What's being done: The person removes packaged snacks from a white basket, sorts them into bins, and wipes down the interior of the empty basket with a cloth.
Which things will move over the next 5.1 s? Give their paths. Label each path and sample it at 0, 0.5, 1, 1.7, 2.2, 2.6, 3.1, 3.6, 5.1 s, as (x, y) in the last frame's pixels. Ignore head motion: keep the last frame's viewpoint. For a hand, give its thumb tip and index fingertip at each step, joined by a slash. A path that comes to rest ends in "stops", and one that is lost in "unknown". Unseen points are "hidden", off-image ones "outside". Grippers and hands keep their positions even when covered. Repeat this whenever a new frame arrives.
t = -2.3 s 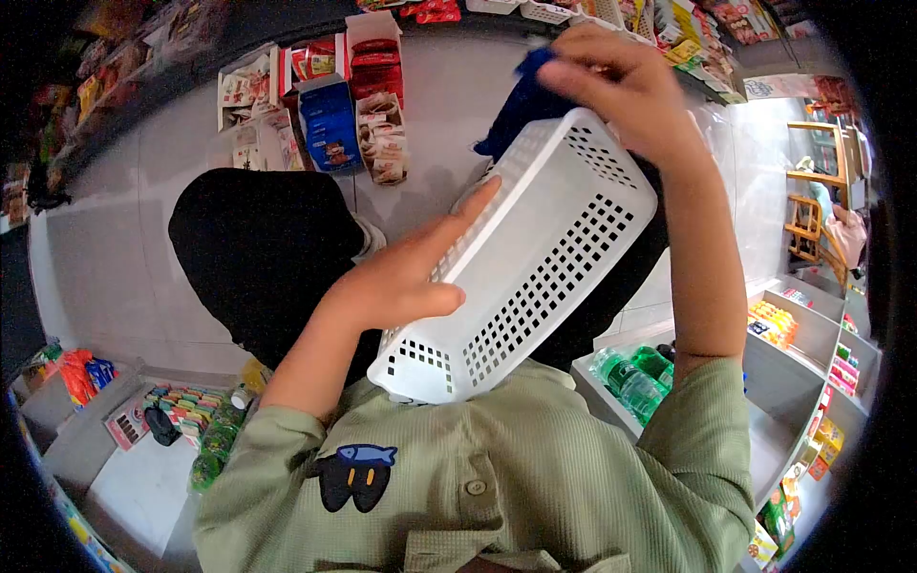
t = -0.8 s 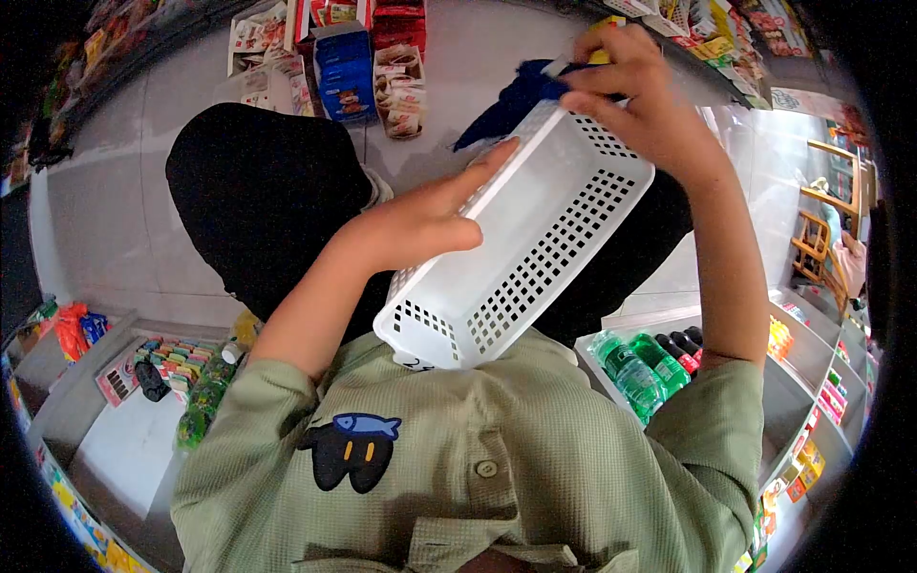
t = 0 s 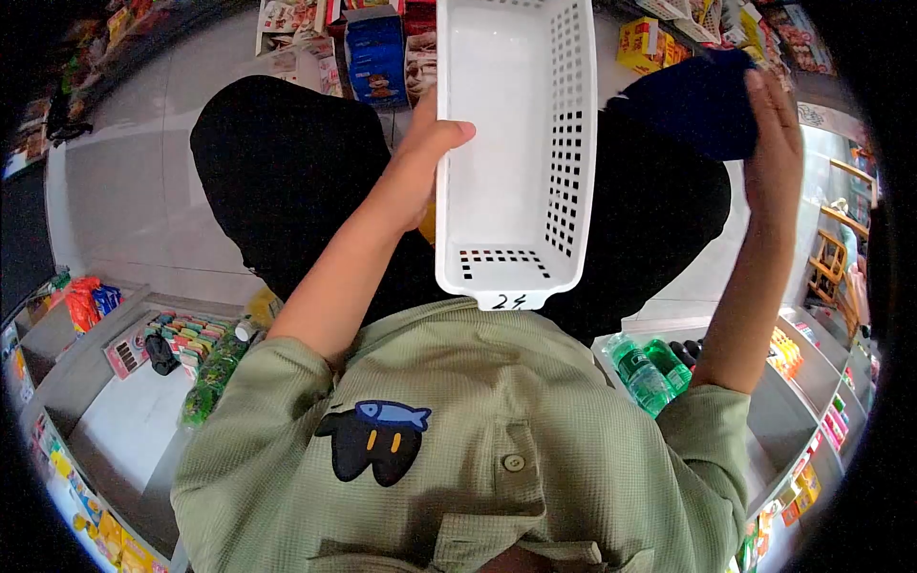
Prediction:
white perforated plastic basket: (513, 140) (510, 155) (442, 113) (454, 72) (470, 81) (442, 45) (485, 40) (505, 56) (482, 174)
dark blue cloth: (695, 103) (594, 75) (562, 189) (533, 194) (486, 198) (505, 170) (566, 155) (479, 161) (565, 252)
left hand: (469, 128)/(468, 89) (458, 138)/(469, 69) (356, 64)/(384, 31) (386, 52)/(396, 30) (393, 59)/(420, 26) (413, 56)/(394, 31) (372, 76)/(354, 41) (392, 86)/(398, 55) (373, 145)/(389, 125)
right hand: (749, 75)/(744, 64) (600, 108)/(587, 78) (552, 223)/(546, 186) (535, 223)/(526, 185) (489, 224)/(481, 184) (530, 165)/(531, 131) (600, 135)/(626, 96) (492, 170)/(477, 115) (452, 134)/(440, 110)

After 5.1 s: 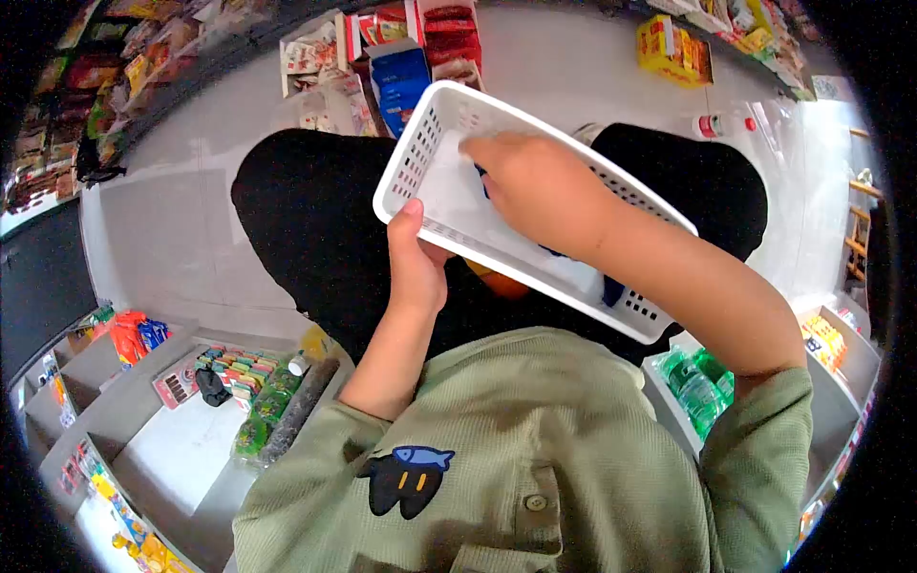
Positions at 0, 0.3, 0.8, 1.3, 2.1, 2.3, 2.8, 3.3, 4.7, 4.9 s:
dark blue cloth: (609, 284) (609, 291) (598, 211) (597, 207) (589, 213) (590, 214) (597, 205) (618, 219) (567, 215) (480, 159)
left hand: (414, 195)/(427, 168) (423, 199)/(431, 167) (434, 227)/(427, 174) (445, 242)/(433, 170) (428, 249)/(431, 170) (436, 253)/(429, 174) (428, 251)/(427, 169) (418, 210)/(426, 155) (429, 218)/(436, 159) (435, 231)/(437, 168)
right hand: (490, 175)/(476, 151) (479, 170)/(467, 146) (469, 173)/(457, 145) (475, 226)/(441, 201) (458, 230)/(425, 201) (466, 233)/(433, 213) (480, 212)/(451, 195) (493, 221)/(473, 200) (589, 198)/(557, 153) (518, 192)/(479, 144)

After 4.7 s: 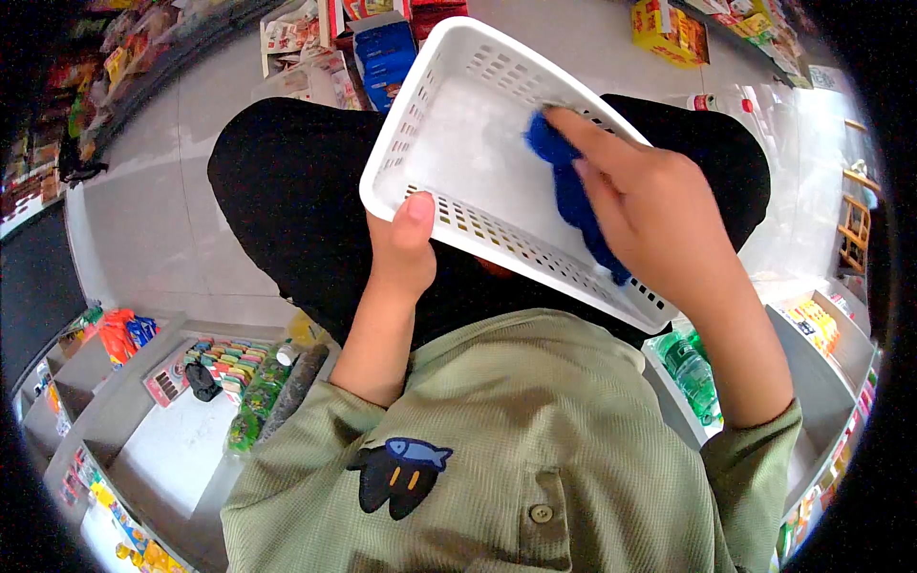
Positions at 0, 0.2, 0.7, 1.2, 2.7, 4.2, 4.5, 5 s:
white perforated plastic basket: (523, 172) (531, 174) (527, 169) (529, 174) (514, 169) (561, 135) (569, 127) (590, 175)
dark blue cloth: (573, 186) (476, 126) (616, 228) (490, 164) (495, 201) (608, 163) (620, 240) (554, 73)
left hand: (421, 189)/(426, 129) (427, 204)/(427, 138) (421, 199)/(426, 137) (423, 197)/(431, 126) (429, 183)/(420, 116) (534, 137)/(505, 99) (559, 144)/(500, 86) (550, 118)/(502, 78)
right hand: (597, 167)/(561, 118) (518, 161)/(474, 109) (611, 256)/(585, 236) (537, 169)/(494, 129) (540, 216)/(493, 203) (617, 226)/(593, 194) (641, 244)/(634, 228) (575, 91)/(542, 21)

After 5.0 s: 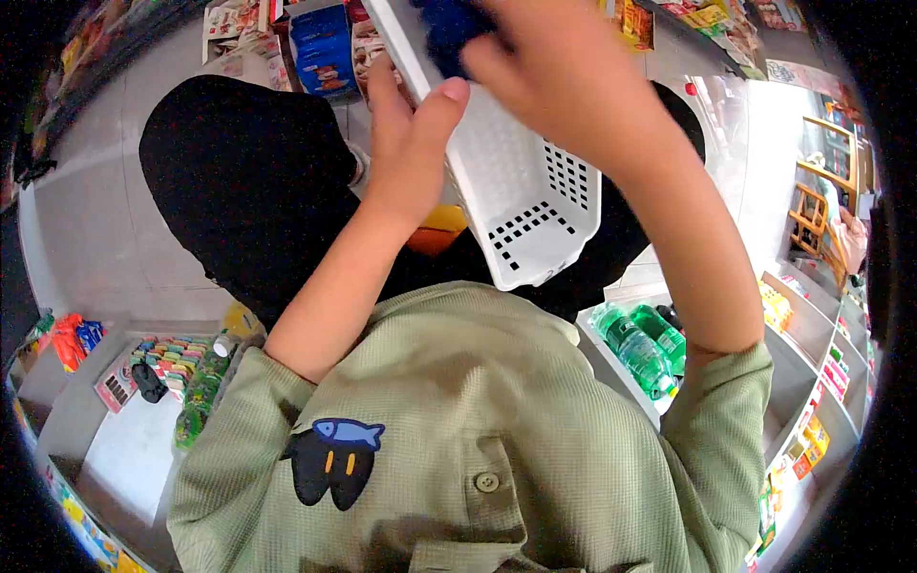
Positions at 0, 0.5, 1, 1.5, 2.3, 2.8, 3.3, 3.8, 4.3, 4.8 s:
white perforated plastic basket: (502, 136) (443, 79) (374, 41) (355, 46) (411, 75) (424, 154) (354, 107) (291, 72) (292, 45) (300, 21)
dark blue cloth: (456, 32) (441, 141) (502, 222) (617, 161) (710, 184) (597, 212) (594, 154) (447, 137) (356, 114) (392, 80)
left hand: (455, 77)/(417, 48) (359, 69)/(357, 21) (305, 58)/(290, 1) (259, 59)/(283, 10) (261, 16)/outside (326, 112)/(369, 91) (307, 160)/(345, 96) (320, 189)/(339, 100) (348, 146)/(348, 70) (331, 132)/(338, 51)
right hand: (477, 48)/outside (448, 188)/(429, 162) (512, 212)/(493, 204) (642, 173)/(623, 123) (756, 183)/(745, 77) (550, 189)/(600, 153) (606, 134)/(613, 6) (444, 158)/(436, 109) (381, 120)/(354, 90) (381, 58)/(380, 11)

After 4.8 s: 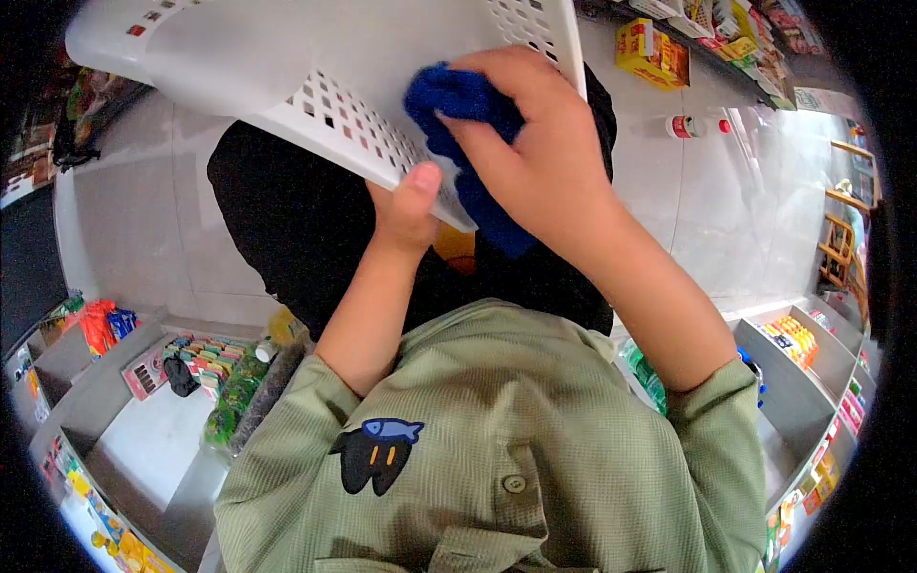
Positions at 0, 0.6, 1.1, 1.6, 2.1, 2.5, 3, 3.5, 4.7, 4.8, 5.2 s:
white perforated plastic basket: (380, 64) (375, 63) (368, 70) (367, 74) (373, 57) (376, 50) (366, 65) (422, 81) (547, 90) (531, 87) (443, 88)
dark blue cloth: (470, 136) (470, 194) (509, 234) (565, 193) (579, 192) (451, 166) (615, 228) (641, 163) (633, 200) (632, 208) (627, 256)
left hand: (411, 174)/(410, 94) (414, 174)/(408, 102) (424, 173)/(399, 102) (391, 158)/(402, 85) (438, 180)/(413, 110) (465, 184)/(402, 105) (354, 137)/(369, 66) (375, 123)/(382, 60) (530, 152)/(459, 63) (516, 148)/(445, 61) (384, 125)/(414, 52)
right hand: (461, 115)/(460, 72) (455, 175)/(441, 157) (464, 181)/(473, 169) (567, 177)/(577, 136) (466, 173)/(466, 165) (471, 183)/(468, 174) (622, 224)/(604, 184) (649, 169)/(641, 119) (543, 219)/(545, 209) (581, 257)/(582, 249) (631, 254)/(642, 227)

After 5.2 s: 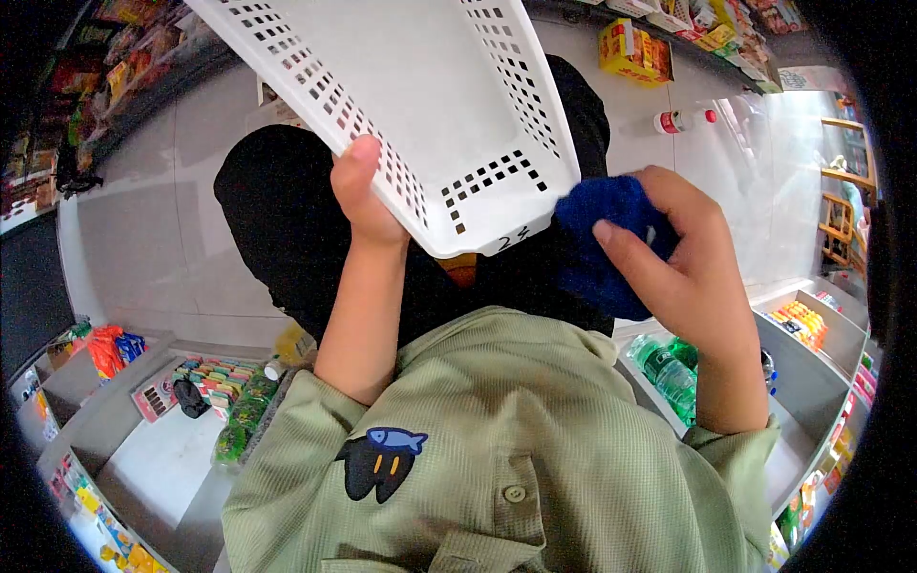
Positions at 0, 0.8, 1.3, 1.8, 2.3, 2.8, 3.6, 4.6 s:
white perforated plastic basket: (423, 100) (450, 81) (453, 85) (418, 96) (363, 105) (369, 94) (440, 64) (521, 86)
dark blue cloth: (609, 241) (454, 198) (484, 239) (514, 263) (637, 206) (676, 124) (552, 111) hidden
left hand: (370, 136)/(396, 70) (440, 184)/(379, 87) (442, 198)/(379, 107) (386, 158)/(381, 85) (305, 171)/(335, 85) (316, 135)/(346, 82) (405, 124)/(408, 87) (494, 205)/(418, 109)
right hand: (612, 238)/(621, 211) (453, 184)/(470, 175) (447, 209)/(447, 193) (508, 253)/(494, 243) (703, 216)/(664, 154) (778, 107)/(746, 63) (553, 152)/(543, 83) (533, 58)/(532, 41)

